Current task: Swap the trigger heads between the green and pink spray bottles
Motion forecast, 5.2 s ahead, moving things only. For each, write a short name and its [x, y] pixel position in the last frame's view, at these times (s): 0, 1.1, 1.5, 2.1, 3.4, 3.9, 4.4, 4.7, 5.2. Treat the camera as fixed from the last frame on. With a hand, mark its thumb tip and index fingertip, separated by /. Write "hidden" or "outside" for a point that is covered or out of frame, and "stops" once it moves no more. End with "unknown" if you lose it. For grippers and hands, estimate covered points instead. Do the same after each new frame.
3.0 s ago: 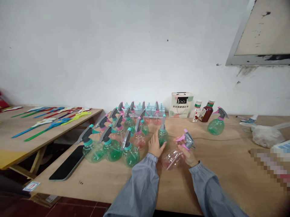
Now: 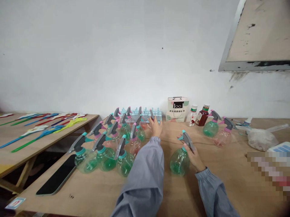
green spray bottle: [180, 160] [172, 171] [172, 169] [169, 172] [173, 166] [235, 161] [239, 156] [241, 154] [240, 150]
pink spray bottle: [153, 125] [154, 147] stops
left hand: [159, 122]/[155, 116] [158, 152]/[161, 142] stops
right hand: [182, 143]/[178, 139] [175, 142]/[168, 143] [175, 142]/[168, 142] [174, 143]/[169, 143] [177, 145]/[175, 146] [235, 143]/[237, 143] unknown

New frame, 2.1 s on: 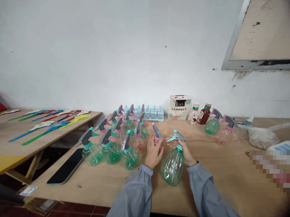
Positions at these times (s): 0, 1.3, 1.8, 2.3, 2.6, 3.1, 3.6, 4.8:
green spray bottle: [173, 165] [176, 160] [237, 158] [241, 153] [242, 151] [242, 147] hidden [241, 147]
pink spray bottle: [157, 143] [157, 143] [157, 143] [157, 143] [157, 143] [157, 143] [162, 145] [181, 162]
green spray bottle: [130, 157] [130, 157] [130, 157] [130, 157] [130, 157] [130, 157] [130, 157] [146, 158]
left hand: [161, 148]/[163, 139] [162, 147]/[163, 139] [162, 147]/[163, 138] [161, 148]/[163, 138] [161, 148]/[163, 138] [162, 148]/[163, 138] [166, 151]/[169, 141] [151, 157]/[145, 151]
right hand: [177, 139]/[172, 139] [180, 141]/[178, 142] [236, 141]/[238, 141] unknown

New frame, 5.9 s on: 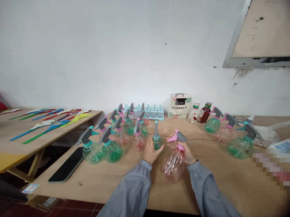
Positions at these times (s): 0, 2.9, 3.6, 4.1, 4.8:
pink spray bottle: [174, 163] [264, 162] stops
green spray bottle: [156, 142] [166, 149] [172, 154] [169, 157] [170, 157]
pink spray bottle: [139, 140] [139, 140] [138, 138] [145, 140] [145, 140]
left hand: [162, 145]/[155, 134] [167, 152]/[163, 140] [143, 135]/[135, 131] [149, 138]/[145, 134] [149, 138]/[145, 134]
right hand: [178, 140]/[173, 140] [206, 149]/[210, 139] [172, 136]/[166, 134] [172, 133]/[165, 136] [173, 133]/[166, 135]

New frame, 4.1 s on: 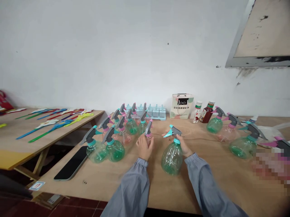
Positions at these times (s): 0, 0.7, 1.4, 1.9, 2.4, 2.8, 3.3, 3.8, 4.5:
green spray bottle: [173, 157] [173, 156] [173, 156] [199, 140] [203, 138] [204, 134] [204, 125] stops
pink spray bottle: [147, 139] [148, 140] [148, 140] [148, 140] [149, 139] [149, 139] [150, 140] [153, 140] [173, 149]
left hand: [151, 138]/[147, 134] [151, 138]/[147, 134] [151, 138]/[148, 134] [152, 139]/[148, 134] [152, 138]/[148, 135] [152, 138]/[148, 135] [153, 139]/[151, 136] [158, 142]/[153, 134] [145, 132]/[136, 127]
right hand: [175, 133]/[167, 136] [176, 133]/[169, 134] [175, 133]/[170, 135] [199, 127]/[198, 125] [203, 130]/[209, 122] [198, 138]/[211, 133] [199, 127]/[211, 127] [195, 129]/[206, 127] [172, 136]/[177, 128]

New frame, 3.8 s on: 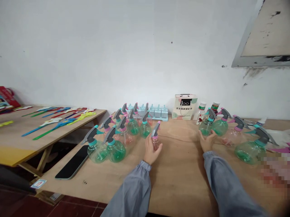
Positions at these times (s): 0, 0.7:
pink spray bottle: [155, 142] [175, 152]
left hand: [160, 144]/[155, 136] [147, 133]/[138, 127]
right hand: [199, 131]/[210, 130] [174, 138]/[180, 130]

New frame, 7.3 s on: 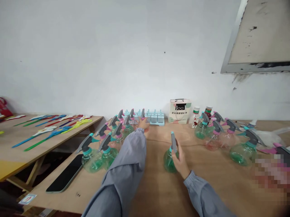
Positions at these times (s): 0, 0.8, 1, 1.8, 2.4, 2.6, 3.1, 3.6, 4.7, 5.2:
green spray bottle: [171, 159] [172, 162] [172, 162] [171, 169] [169, 169] [169, 168] [168, 169] hidden [201, 139] [230, 157]
pink spray bottle: [143, 123] [142, 139] [141, 144] [144, 147] stops
right hand: [172, 150]/[175, 138] [168, 150]/[166, 142] [168, 150]/[167, 141] [174, 142]/[167, 143] [172, 144]/[168, 145] [171, 144]/[166, 143] [170, 145]/[166, 145] unknown

